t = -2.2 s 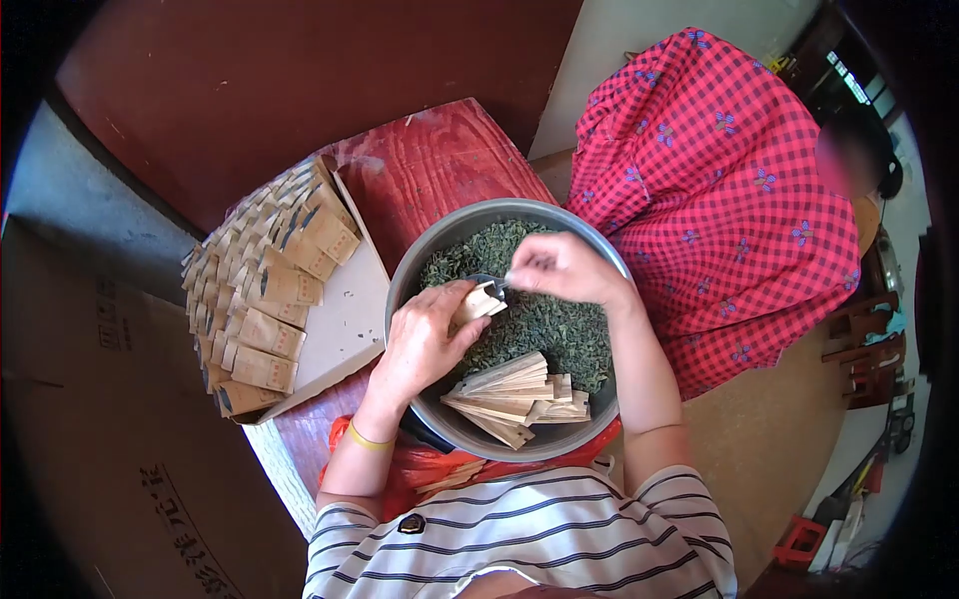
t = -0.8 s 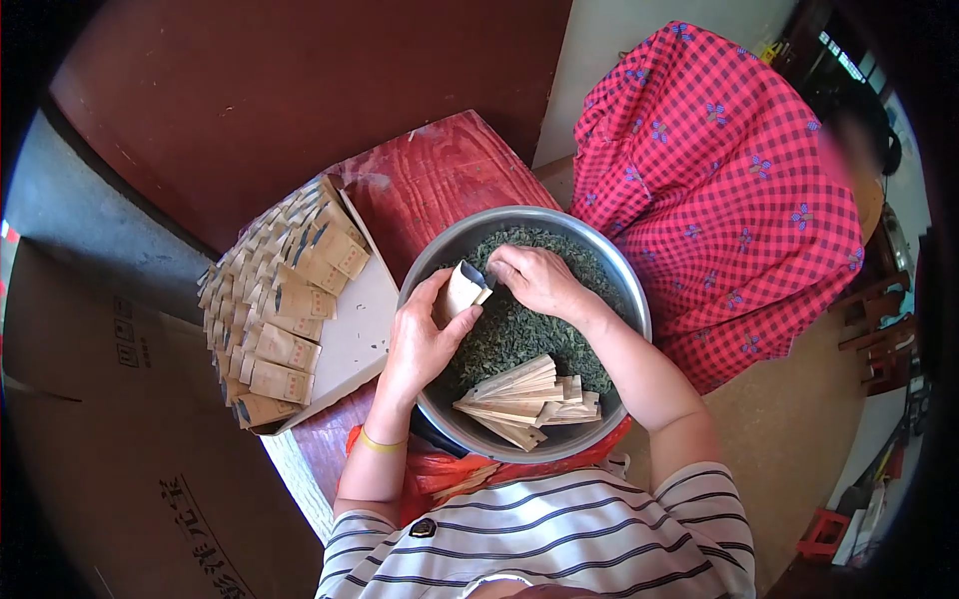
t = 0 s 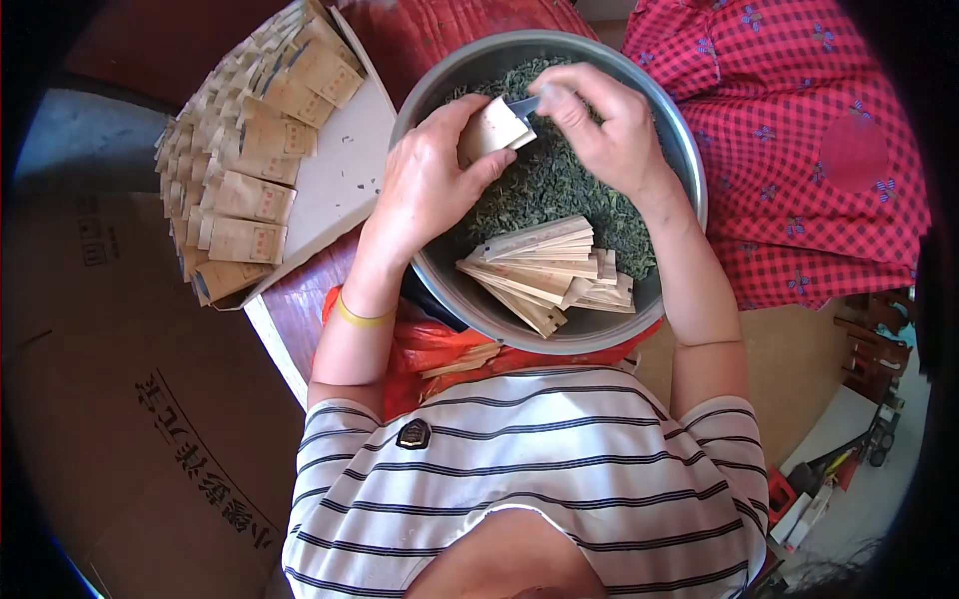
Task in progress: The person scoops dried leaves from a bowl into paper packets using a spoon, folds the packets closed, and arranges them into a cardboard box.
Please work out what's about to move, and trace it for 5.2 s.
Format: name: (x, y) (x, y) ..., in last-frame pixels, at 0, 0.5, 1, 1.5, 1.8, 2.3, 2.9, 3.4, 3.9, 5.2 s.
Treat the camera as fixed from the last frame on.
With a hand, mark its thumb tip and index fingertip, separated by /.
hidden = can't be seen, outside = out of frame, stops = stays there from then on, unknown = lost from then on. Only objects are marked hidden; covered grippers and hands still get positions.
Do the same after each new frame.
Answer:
small translucent spoon: (524, 106) (545, 115) (538, 122) (538, 122) (538, 122) (538, 122) (551, 114) (512, 99) (507, 103) (521, 86)
brown paper packet: (493, 132) (478, 114) (479, 110) (479, 109) (484, 111) (487, 114) (484, 117) (489, 122) stops
left hand: (509, 156)/(483, 103) (500, 137)/(470, 88) (496, 130)/(468, 81) (498, 131)/(472, 80) (497, 132)/(466, 81) (501, 140)/(470, 88) (499, 142)/(471, 87) (503, 150)/(478, 90) stops
right hand: (542, 94)/(541, 86) (575, 77)/(576, 72) (514, 370)/(498, 337) (654, 322)/(656, 327) (639, 349)/(640, 333) (607, 331)/(604, 318) (601, 124)/(599, 109) (520, 87)/(519, 81) (516, 75)/(523, 70) (545, 75)/(552, 79)

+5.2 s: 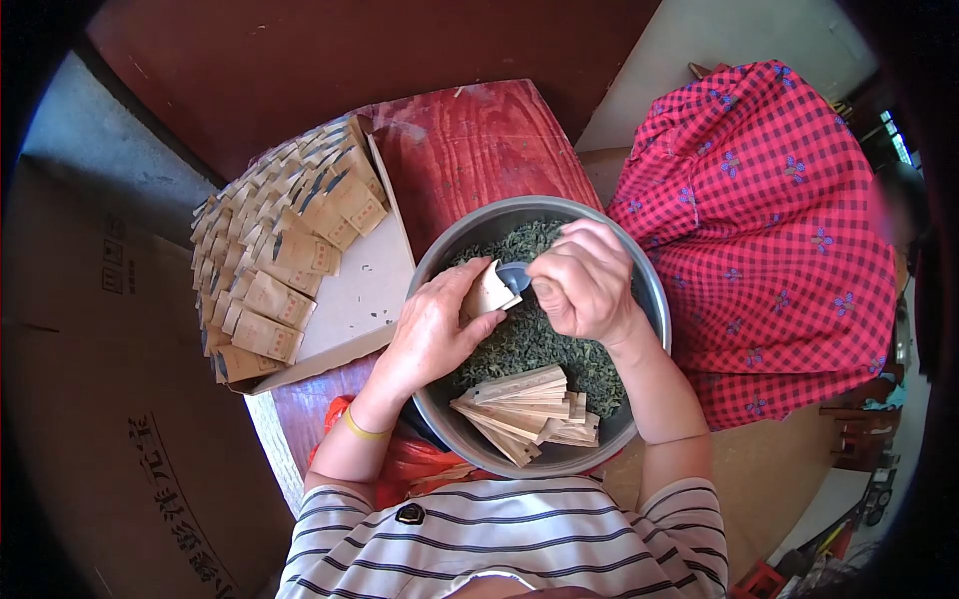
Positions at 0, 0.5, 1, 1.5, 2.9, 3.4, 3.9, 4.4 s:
small translucent spoon: (518, 276) (507, 269) (534, 260) (523, 272) (528, 258) (526, 258) (554, 247) (532, 253)
right hand: (537, 272)/(543, 269) (511, 248)/(525, 254) (566, 224)/(562, 237) (539, 265)/(551, 262) (568, 245)/(564, 243) (544, 235)/(552, 235) (586, 214)/(579, 229) (563, 233)/(566, 234)

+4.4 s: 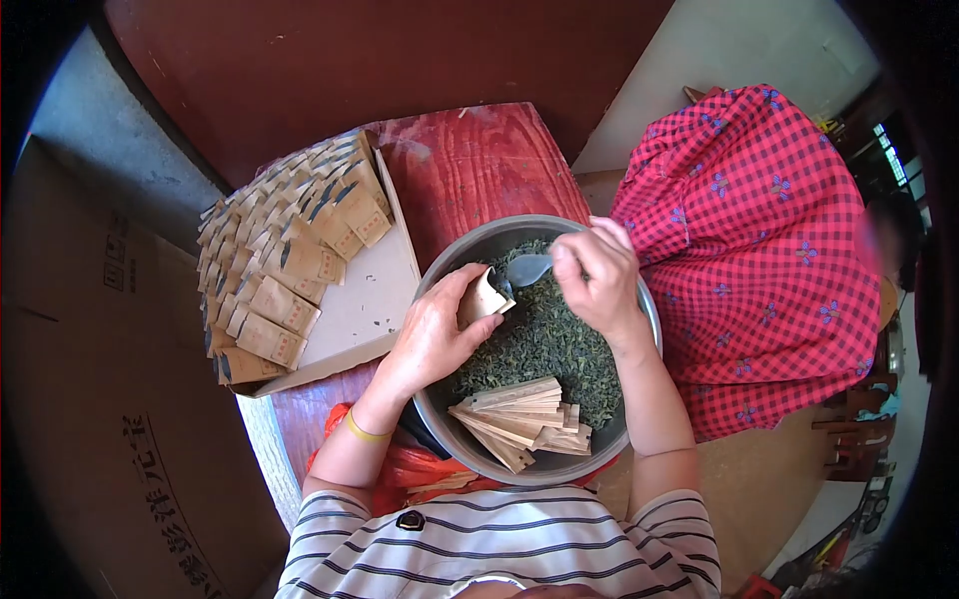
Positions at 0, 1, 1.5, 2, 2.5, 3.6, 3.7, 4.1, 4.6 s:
small translucent spoon: (533, 267) (478, 290) stops
brown paper packet: (482, 298) (489, 317) (486, 316) (492, 335) (488, 327) (487, 320) (482, 321) (484, 318) (472, 311)
left hand: (497, 321)/(482, 267) (506, 349)/(515, 330) (488, 332)/(498, 297) (494, 354)/(492, 333) (506, 355)/(505, 319) (490, 317)/(484, 319) (490, 311)/(483, 316) (485, 301)/(486, 303) (470, 290)/(477, 290)
right hand: (562, 248)/(565, 249) (527, 326)/(521, 310) (511, 346)/(500, 322) (492, 359)/(491, 348) (497, 342)/(500, 335) (512, 313)/(507, 300) (513, 311)/(510, 297) (532, 300)/(533, 291) (498, 306)/(511, 263)

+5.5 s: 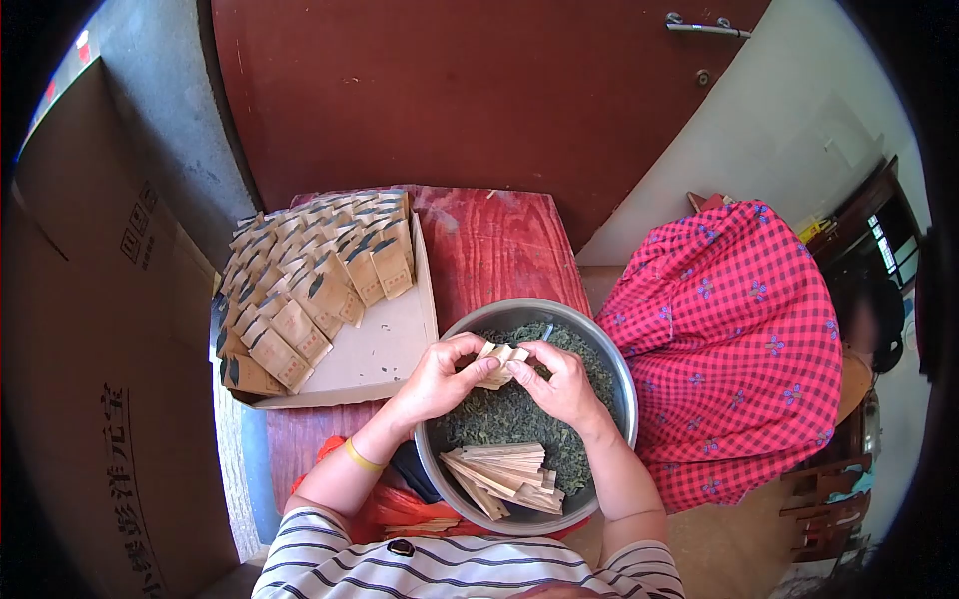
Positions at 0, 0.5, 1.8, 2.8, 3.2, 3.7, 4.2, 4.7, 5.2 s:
brown paper packet: (499, 364) (496, 370) (501, 363) (503, 366) (506, 370) (419, 262) (383, 277) (400, 262) (399, 268)
left hand: (495, 365)/(497, 359) (495, 360)/(491, 365) (497, 366)/(502, 360) (491, 355)/(497, 347) (492, 362)/(490, 362) (503, 378)/(489, 380) (502, 382)/(489, 382) (498, 385)/(495, 381) (496, 387)/(494, 381)
right hand: (512, 365)/(517, 348) (503, 375)/(516, 368) (508, 372)/(520, 368) (531, 356)/(523, 353) (523, 361)/(526, 346) (451, 251)/(443, 239) (409, 258)/(400, 243) (401, 296)/(387, 284) (445, 298)/(445, 289)

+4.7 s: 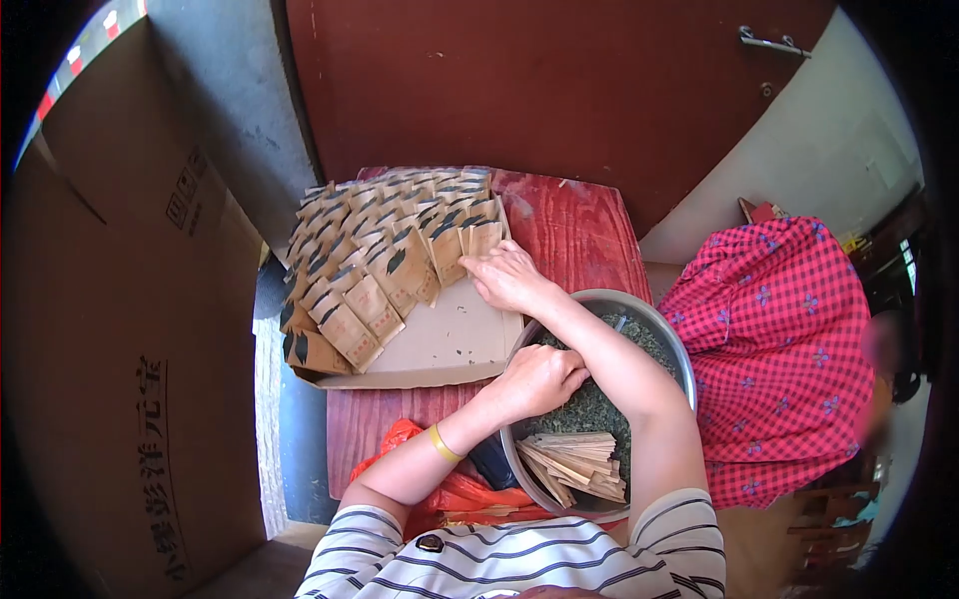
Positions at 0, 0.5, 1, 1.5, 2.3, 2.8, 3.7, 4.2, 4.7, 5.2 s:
small translucent spoon: hidden hidden (602, 362) (621, 351) (640, 335) (640, 335) (610, 337) (617, 328) (609, 345) (641, 343)
brown paper packet: hidden hidden (585, 439) (598, 381) (597, 380) (598, 378) (589, 346) (584, 344) (586, 345) (585, 354)
left hand: (583, 375)/(578, 371) (580, 377)/(578, 370) (574, 449)/(572, 439) (583, 370)/(579, 374) (580, 364)/(583, 365) (588, 403)/(608, 355) (592, 371)/(584, 328) (586, 367)/(582, 326) (589, 369)/(583, 325) (584, 377)/(579, 328)
right hand: (481, 279)/(467, 266) (540, 284)/(540, 275) (619, 338)/(614, 328) (630, 334)/(617, 331) (620, 378)/(605, 375) (601, 378)/(592, 383) (607, 336)/(625, 333) (629, 323)/(631, 317) (620, 330)/(613, 338) (664, 332)/(655, 334)

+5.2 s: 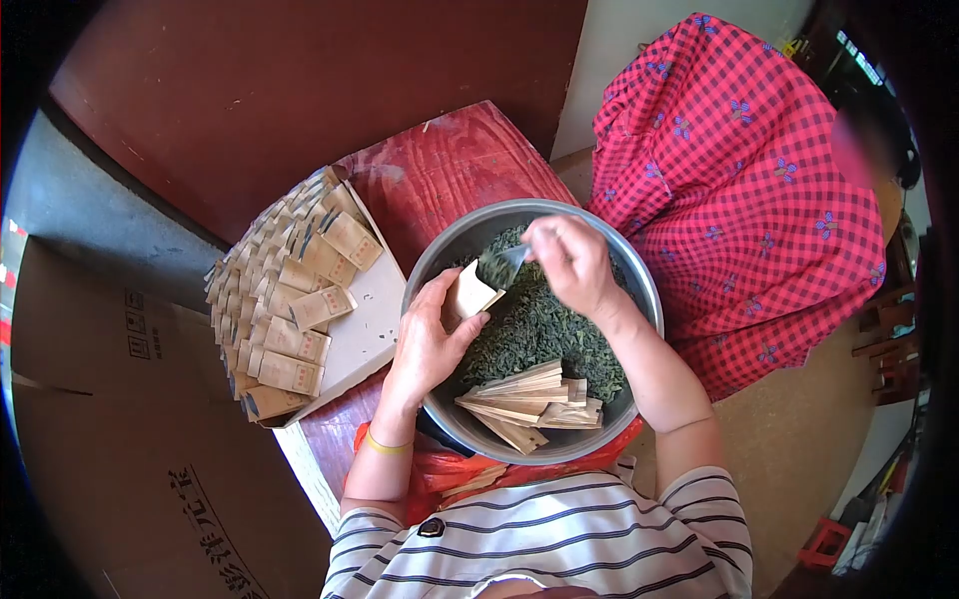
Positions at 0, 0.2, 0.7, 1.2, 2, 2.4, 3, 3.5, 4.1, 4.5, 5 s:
small translucent spoon: (512, 259) (497, 271) (519, 252) (537, 236) (532, 252) (530, 258) (513, 241) (505, 267) (495, 266) stops
brown paper packet: (474, 294) (473, 294) (468, 289) (472, 292) (470, 291) (469, 290) (469, 292) (466, 302) (465, 314) (478, 317) (483, 336)
left hand: (483, 318)/(455, 271) (482, 317)/(455, 270) (478, 313)/(455, 269) (482, 318)/(452, 272) (482, 315)/(452, 270) (480, 316)/(450, 271) (479, 316)/(451, 271) (475, 328)/(474, 281) (490, 332)/(489, 316) (484, 335)/(482, 317) (494, 355)/(487, 338)
right hand: (533, 233)/(531, 239) (514, 272)/(522, 266) (504, 275)/(504, 274) (564, 202)/(551, 218) (501, 273)/(502, 274) (547, 211)/(543, 231) (540, 242)/(545, 238) (522, 262)/(515, 244) (499, 310)/(497, 295) (501, 343)/(493, 326) (486, 350)/(472, 340)

